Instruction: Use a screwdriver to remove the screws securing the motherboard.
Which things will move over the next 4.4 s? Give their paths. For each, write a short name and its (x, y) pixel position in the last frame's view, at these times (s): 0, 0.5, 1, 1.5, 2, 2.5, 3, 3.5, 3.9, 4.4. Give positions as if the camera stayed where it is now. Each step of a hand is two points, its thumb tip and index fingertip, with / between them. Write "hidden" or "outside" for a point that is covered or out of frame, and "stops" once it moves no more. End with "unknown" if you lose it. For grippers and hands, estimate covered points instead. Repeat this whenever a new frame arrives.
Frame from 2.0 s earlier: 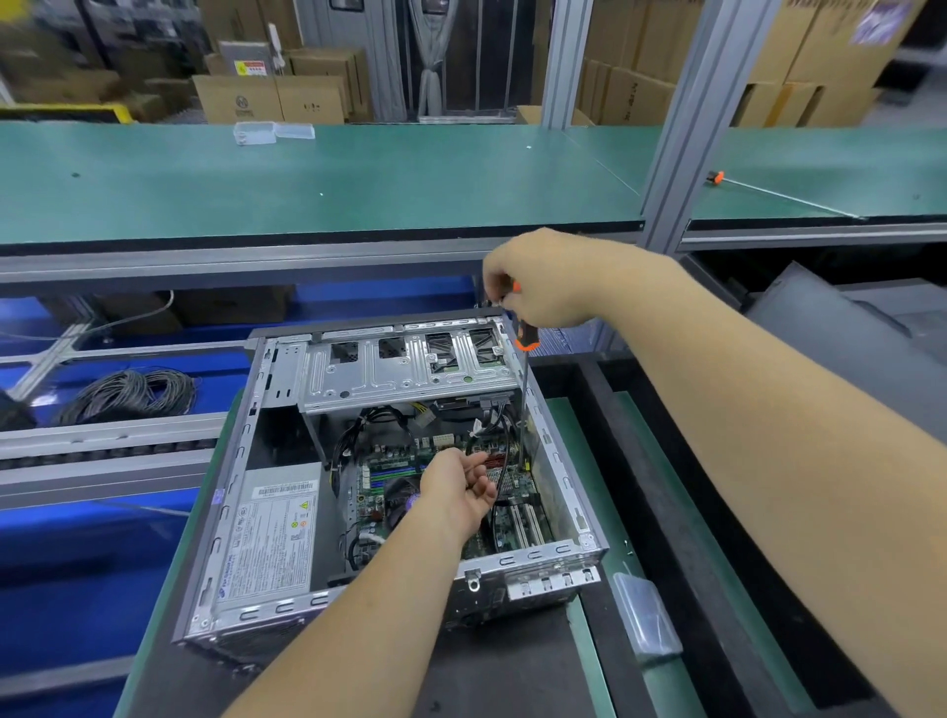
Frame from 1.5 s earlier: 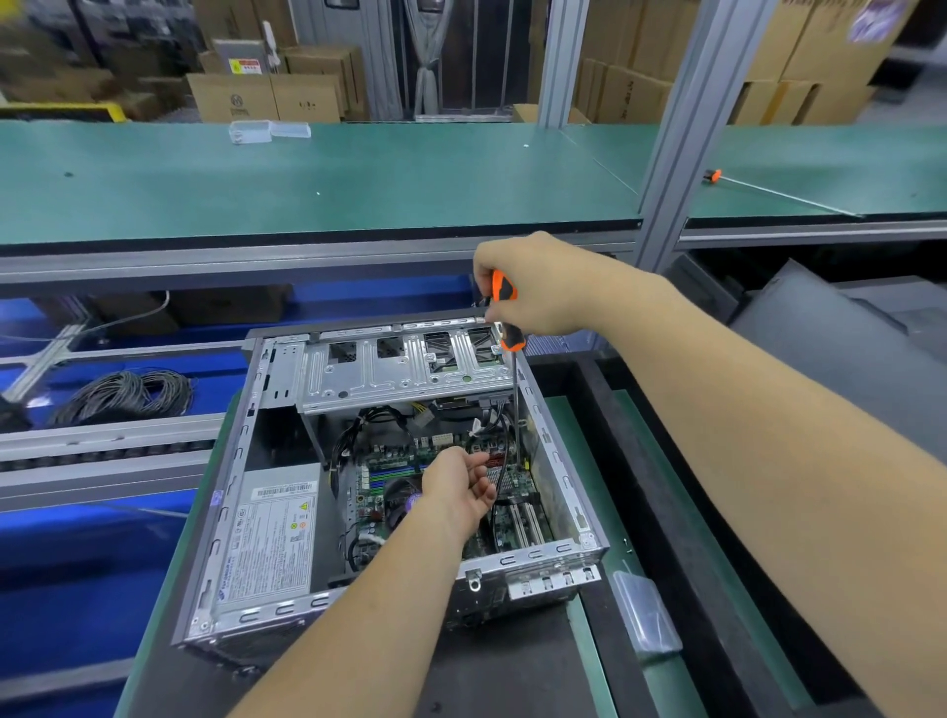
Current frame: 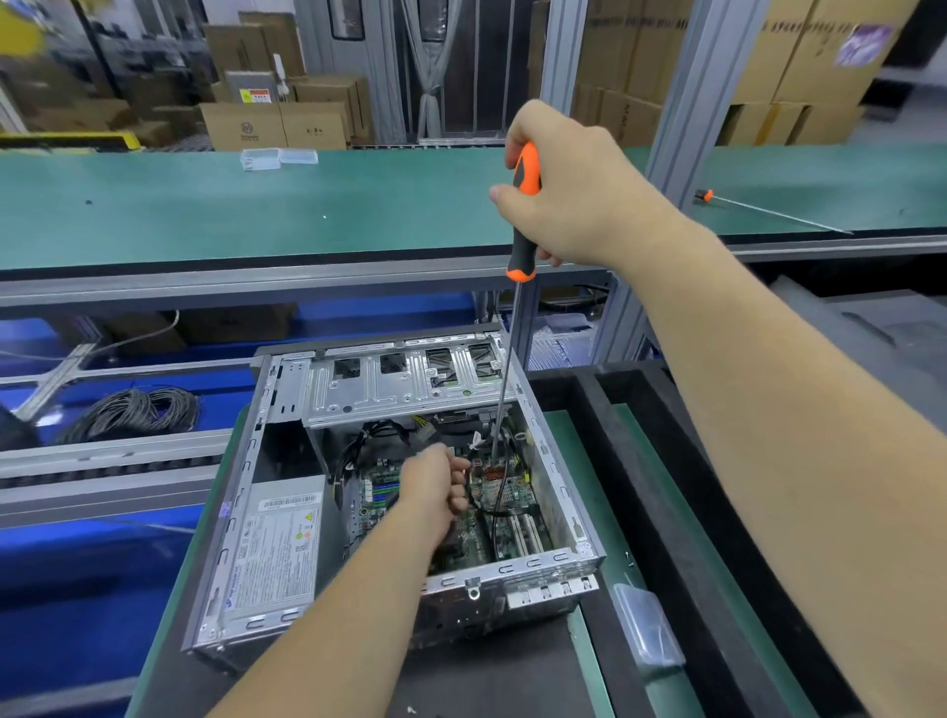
long screwdriver with orange and black handle: (519, 274) (404, 330) (364, 368) (347, 382) (348, 383) (348, 380) (344, 379) (322, 381) (315, 383) (324, 381)
left hand: (452, 472)/(466, 469) (315, 451)/(303, 474) (310, 467)/(299, 493) (307, 465)/(298, 490) stops
right hand: (495, 185)/(512, 161) (381, 251)/(400, 239) (341, 298)/(362, 290) (319, 324)/(339, 311) (319, 325)/(338, 312) (318, 321)/(339, 309) (293, 306)/(341, 309) (300, 337)/(286, 341) (302, 340)/(297, 341) (294, 349)/(306, 338)

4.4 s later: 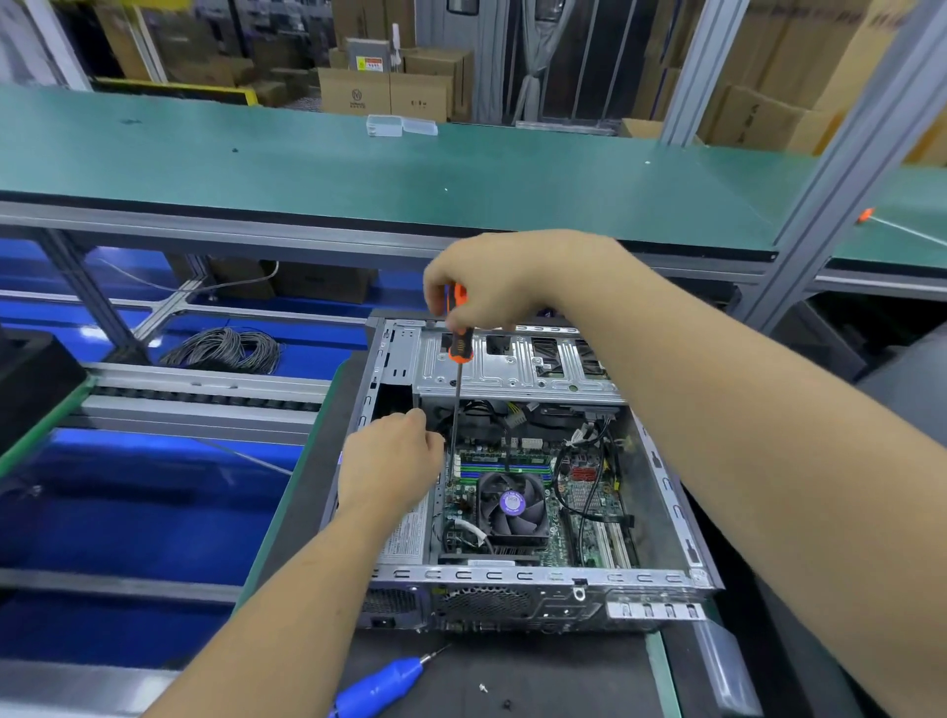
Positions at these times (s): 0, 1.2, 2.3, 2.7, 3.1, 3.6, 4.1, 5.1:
long screwdriver with orange and black handle: (460, 355) (465, 352) (456, 353) (471, 354) (455, 356) (458, 353) (465, 353) (471, 330)
left hand: (422, 429)/(412, 451) (421, 431)/(410, 453) (419, 432)/(409, 454) (420, 431)/(410, 453) (420, 430)/(411, 453) (419, 430)/(410, 452) (420, 431)/(411, 453) (478, 501)/(503, 483)
right hand: (440, 319)/(448, 309) (432, 301)/(476, 302) (448, 323)/(444, 310) (438, 303)/(476, 308) (433, 328)/(447, 312) (447, 327)/(451, 307) (443, 324)/(448, 304) (466, 296)/(452, 267)

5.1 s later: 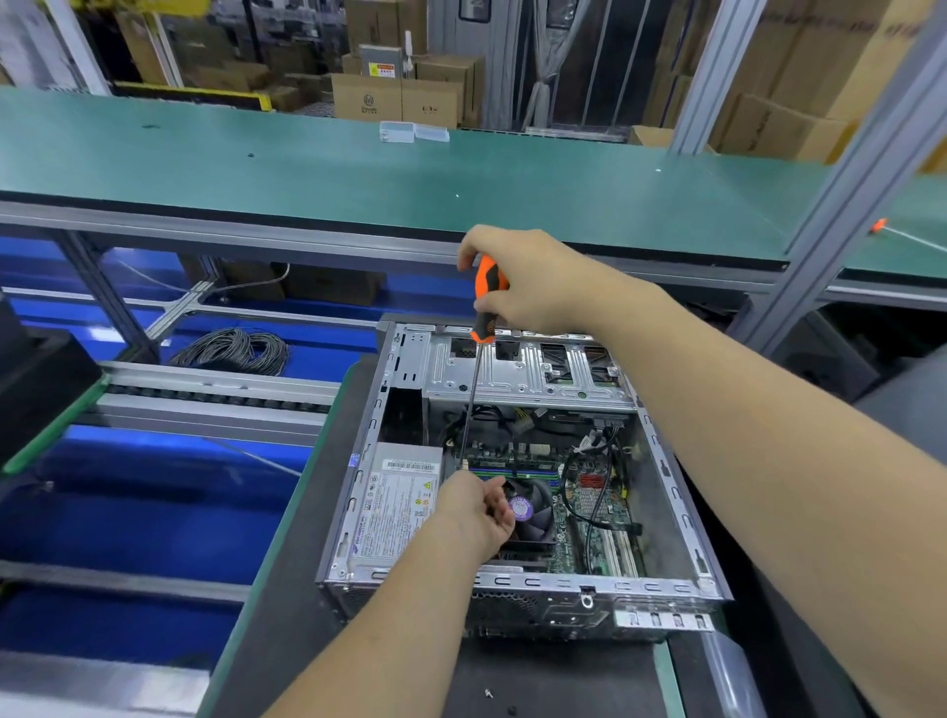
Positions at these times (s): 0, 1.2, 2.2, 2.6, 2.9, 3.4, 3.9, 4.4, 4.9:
long screwdriver with orange and black handle: (482, 336) (592, 271) (696, 321) (811, 402) (820, 539) (791, 553) (737, 538) (758, 478) (782, 520)
left hand: (486, 506)/(510, 488) (493, 468)/(501, 476) (536, 449)/(559, 428) (715, 459)/(740, 471) (733, 492)/(763, 511) (760, 467)/(766, 479) (436, 426)/(430, 394) (474, 436)/(440, 412) (466, 414)/(474, 384)
right hand: (478, 303)/(465, 274) (602, 190)/(603, 154) (627, 220)/(636, 159) (799, 314)/(820, 279) (806, 467)/(806, 457) (754, 480)/(780, 492) (655, 456)/(668, 461) (657, 421)/(680, 430) (699, 475)/(694, 472)

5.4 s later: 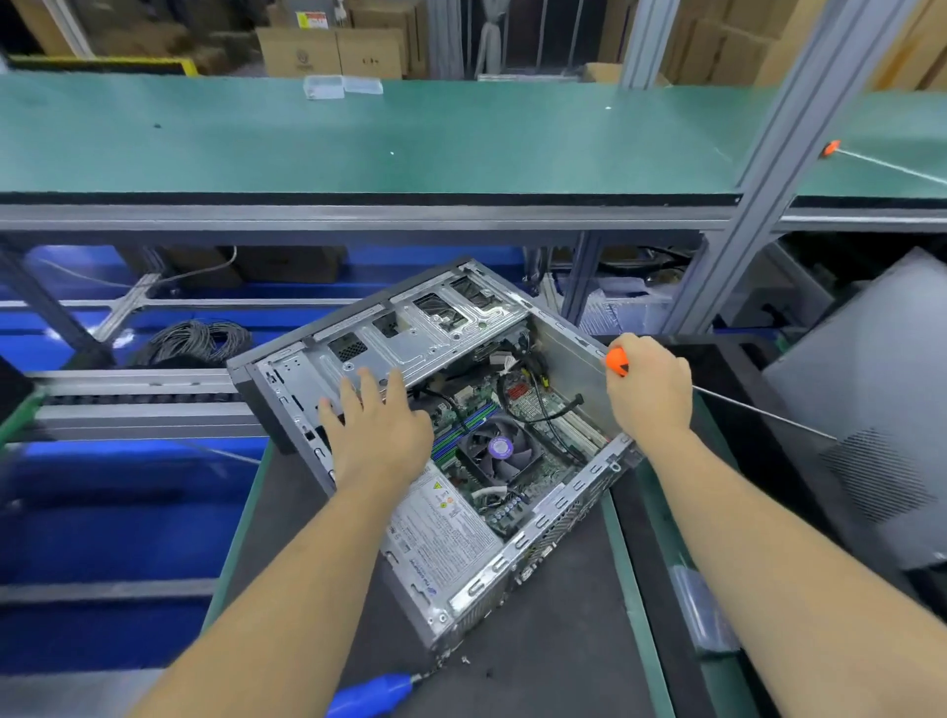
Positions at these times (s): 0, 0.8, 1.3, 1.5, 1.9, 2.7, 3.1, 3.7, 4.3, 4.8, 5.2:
long screwdriver with orange and black handle: (695, 388) (667, 481) (682, 423) (687, 418) (681, 480) (706, 479) (704, 435) (683, 487) (682, 479) (698, 413) (704, 406)
open metal desktop computer case: (451, 437) (451, 434) (458, 426) (459, 424) (458, 427) (467, 437) (466, 435) (470, 433) (465, 423) (469, 434) (478, 438)
left hand: (409, 406)/(390, 366) (379, 343)/(349, 306) (357, 379)/(312, 352) (370, 385)/(322, 361) (373, 361)/(349, 330) (372, 359)/(352, 335) (370, 384)/(327, 372) (421, 358)/(403, 323) (426, 347)/(407, 313) (415, 365)/(388, 339) (419, 375)/(393, 337)
right hand: (619, 366)/(616, 365) (599, 430)/(600, 406) (629, 384)/(615, 381) (623, 378)/(614, 361) (618, 416)/(614, 420) (632, 417)/(622, 411) (629, 398)/(618, 396) (614, 446)/(603, 416) (615, 432)/(600, 414) (626, 383)/(606, 374) (628, 367)/(617, 363)

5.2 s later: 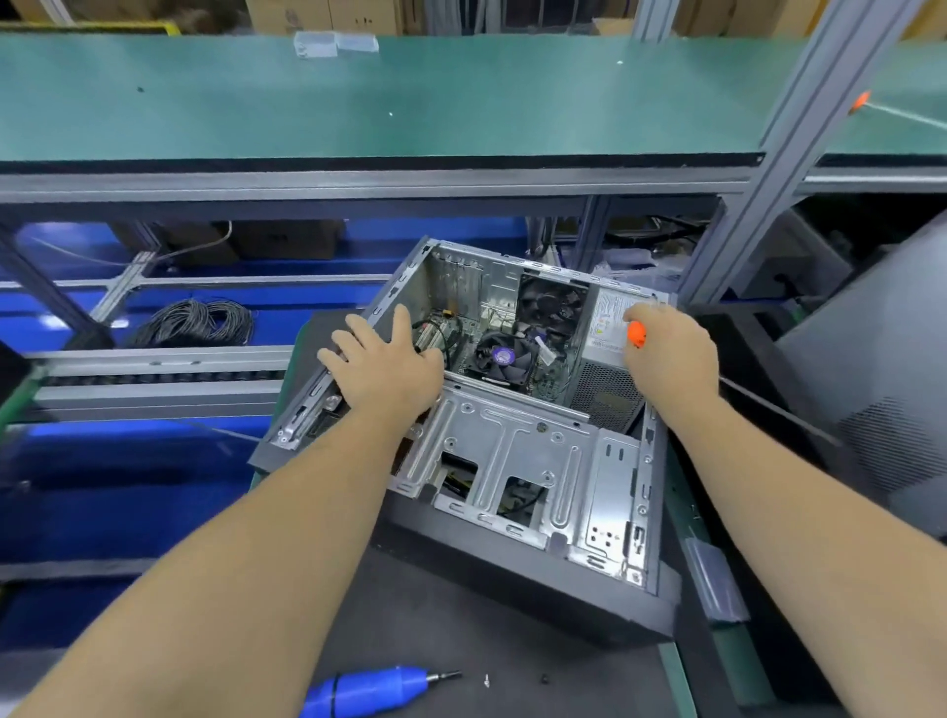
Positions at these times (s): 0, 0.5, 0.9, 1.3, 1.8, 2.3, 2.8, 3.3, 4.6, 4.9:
long screwdriver with orange and black handle: (722, 379) (709, 431) (706, 390) (714, 413) (718, 340) (550, 118) (558, 187) (564, 238) (561, 245) (560, 247)
open metal desktop computer case: (488, 415) (494, 411) (503, 409) (504, 427) (506, 434) (494, 446) stops
left hand: (424, 350)/(396, 311) (396, 355)/(363, 367) (447, 377)/(448, 360) (475, 401)/(436, 438) (469, 406)/(433, 441) (495, 411)/(471, 437) (503, 435)/(468, 452) (529, 413)/(491, 439) (482, 375)/(475, 378) (470, 383)/(471, 377)
right hand: (643, 339)/(631, 335) (645, 365)/(640, 370) (607, 326)/(630, 330) (636, 362)/(641, 358) (600, 283)/(612, 279) (505, 112)/outside (533, 132)/(568, 58) (551, 195)/(580, 149) (557, 199)/(585, 168) (556, 204)/(585, 169)

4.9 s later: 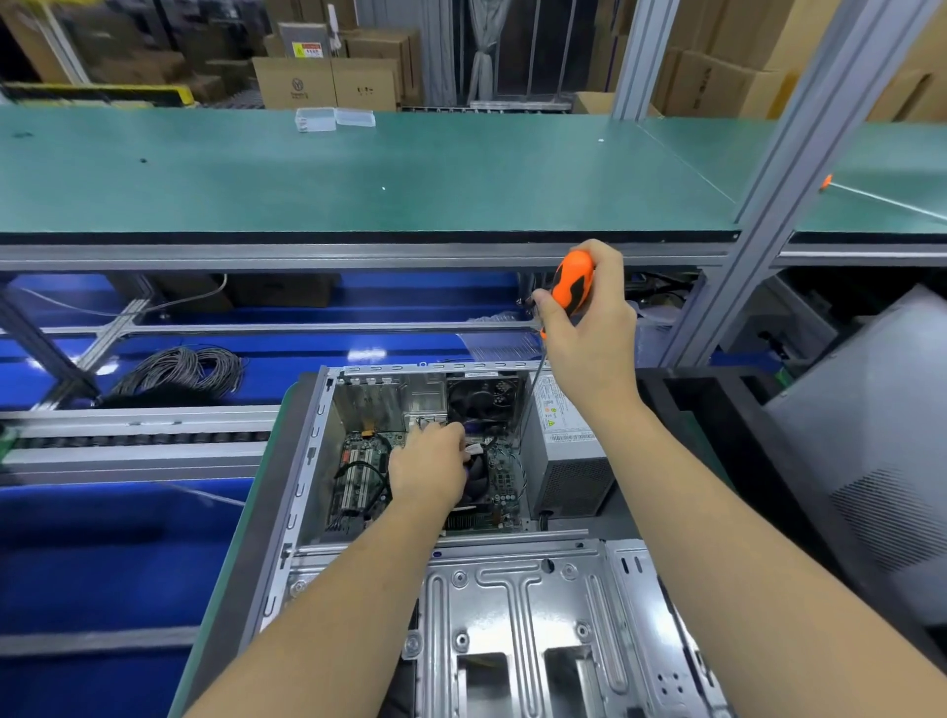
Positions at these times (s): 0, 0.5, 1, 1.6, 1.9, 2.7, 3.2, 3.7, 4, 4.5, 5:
long screwdriver with orange and black handle: (545, 333) (539, 332) (544, 328) (534, 332) (517, 317) (510, 328) (515, 324) (519, 322) (527, 322) stops
left hand: (457, 456)/(457, 449) (461, 452)/(457, 449) (460, 450)/(457, 447) (458, 451)/(457, 448) (460, 448)/(457, 447) (479, 488)/(458, 475) (479, 487)/(459, 459) stops
right hand: (540, 292)/(567, 261) (535, 290)/(561, 260) (540, 282)/(566, 254) (526, 288)/(547, 240) (490, 229)/(533, 250) (494, 286)/(501, 280) (497, 285)/(509, 277) (512, 288)/(517, 278) (498, 284)/(543, 274) stops

